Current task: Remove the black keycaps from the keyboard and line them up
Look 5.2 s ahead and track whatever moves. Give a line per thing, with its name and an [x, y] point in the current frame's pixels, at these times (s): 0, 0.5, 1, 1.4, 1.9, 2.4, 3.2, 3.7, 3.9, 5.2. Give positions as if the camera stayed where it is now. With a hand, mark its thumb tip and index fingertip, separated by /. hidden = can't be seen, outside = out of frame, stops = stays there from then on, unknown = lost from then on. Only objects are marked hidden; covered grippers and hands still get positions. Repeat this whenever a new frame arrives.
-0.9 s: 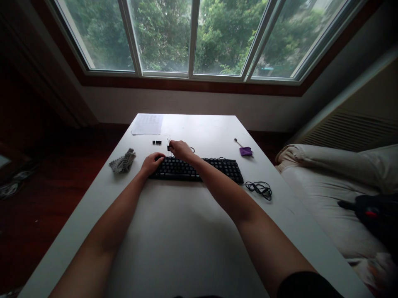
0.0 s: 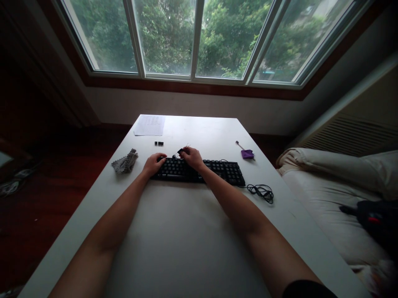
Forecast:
black keycap puller: [180, 151] [182, 157] [186, 157] [190, 158] stops
black keycap: [174, 156] [174, 160] [174, 159] hidden hidden hidden [176, 161] [169, 156] [166, 148] [168, 141]
left hand: [165, 159]/[167, 157] [175, 163]/[178, 160] [174, 161]/[176, 159] [175, 163]/[178, 160] [179, 167]/[180, 162] [179, 167]/[181, 163] [177, 167]/[179, 162] [171, 159]/[173, 157] [167, 151]/[169, 149] [169, 144]/[170, 141]
right hand: [181, 153]/[180, 153] [183, 159]/[182, 159] [187, 158]/[185, 159] [192, 158]/[190, 158] stops

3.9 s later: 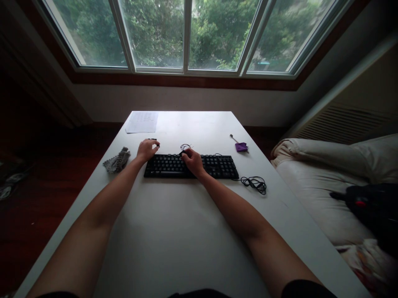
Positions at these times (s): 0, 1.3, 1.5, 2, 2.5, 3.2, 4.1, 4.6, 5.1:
left hand: [158, 147]/[159, 146] [160, 140]/[161, 137] [158, 140]/[160, 136] [160, 140]/[162, 137] [161, 140]/[162, 139] [158, 140]/[161, 137] [157, 165]/[158, 157] [162, 170]/[165, 162] [168, 177]/[170, 167]

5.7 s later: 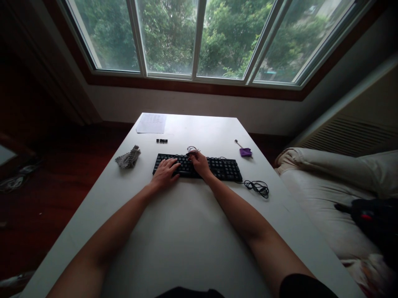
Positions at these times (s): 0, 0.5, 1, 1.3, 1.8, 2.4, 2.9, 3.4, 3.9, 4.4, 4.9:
black keycap puller: [189, 154] [182, 147] [177, 148] [182, 150] [185, 155] [183, 158] [185, 157] [185, 156] [190, 154] stops
black keycap: hidden hidden hidden hidden hidden hidden [177, 162] [177, 162] [167, 147] [173, 140] [172, 140]
left hand: [178, 174]/[182, 164] [178, 174]/[181, 164] [178, 173]/[181, 164] [178, 173]/[181, 164] [176, 166]/[177, 160] [176, 169]/[177, 165] [175, 168]/[179, 164] [176, 167]/[179, 164] [168, 149]/[169, 146] [173, 142]/[175, 141] [172, 141]/[174, 140]
right hand: [191, 155]/[189, 154] [183, 149]/[181, 149] [177, 150]/[176, 150] [183, 150]/[182, 150] [185, 157]/[184, 157] [182, 161]/[181, 160] [184, 159]/[183, 160] [186, 158]/[185, 159] [191, 155]/[190, 157] stops

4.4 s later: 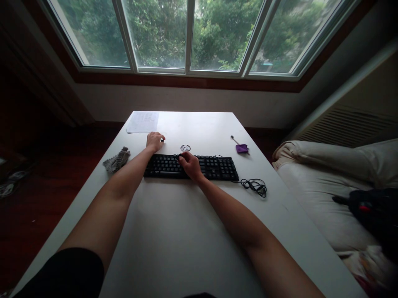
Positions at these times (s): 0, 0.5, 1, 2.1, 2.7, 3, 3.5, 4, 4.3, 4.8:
black keycap puller: [181, 155] [180, 156] [181, 154] [173, 147] [178, 150] [180, 151] [182, 155] [187, 152] stops
left hand: [163, 142]/[165, 141] [162, 141]/[164, 139] [163, 142]/[164, 138] [169, 159]/[171, 157] [169, 159]/[170, 156] [171, 160]/[172, 155] [174, 166]/[176, 161] [173, 166]/[178, 162] [174, 166]/[178, 164] [173, 163]/[176, 161]
right hand: [180, 157]/[180, 159] [180, 158]/[180, 159] [181, 157]/[181, 156] [174, 148]/[173, 148] [179, 152]/[179, 151] [180, 154]/[180, 152] [182, 158]/[181, 156] [186, 154]/[187, 154] stops

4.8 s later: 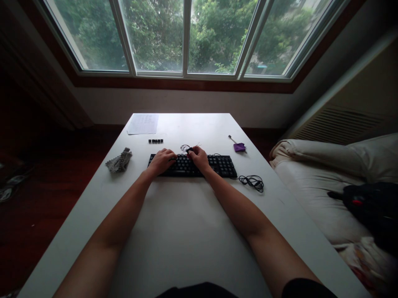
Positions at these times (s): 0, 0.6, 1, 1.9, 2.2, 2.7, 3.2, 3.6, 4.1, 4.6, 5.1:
black keycap puller: [189, 150] [189, 151] [190, 151] [190, 151] [190, 151] [191, 149] [185, 148] [181, 145] [180, 147] [181, 149] [184, 149]
black keycap: [174, 158] [173, 158] [165, 146] [165, 139] stops
left hand: [175, 161]/[177, 159] [173, 162]/[176, 158] [166, 148]/[167, 146] [167, 142]/[167, 140] [166, 142]/[167, 140] [169, 142]/[170, 139] [176, 154]/[179, 154] [176, 154]/[179, 154] [175, 153]/[178, 153] [174, 154]/[177, 154] [177, 157]/[180, 152]
right hand: [189, 152]/[190, 152] [189, 152]/[189, 153] [190, 152]/[191, 152] [191, 152]/[191, 153] [190, 153]/[191, 153] [190, 150]/[191, 148] [185, 149]/[184, 149] [182, 147]/[180, 147] [180, 149]/[179, 148] [183, 150]/[181, 149] [185, 150]/[185, 149]

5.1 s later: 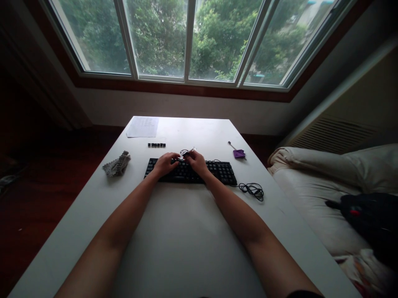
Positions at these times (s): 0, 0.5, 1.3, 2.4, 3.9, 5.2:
black keycap: hidden [184, 162] [186, 162] [177, 155] [170, 146] [170, 146]
left hand: [177, 163]/[180, 157] [180, 167]/[184, 160] [184, 168]/[189, 165] [177, 156]/[179, 154] [172, 146]/[172, 141] [183, 167]/[182, 163]

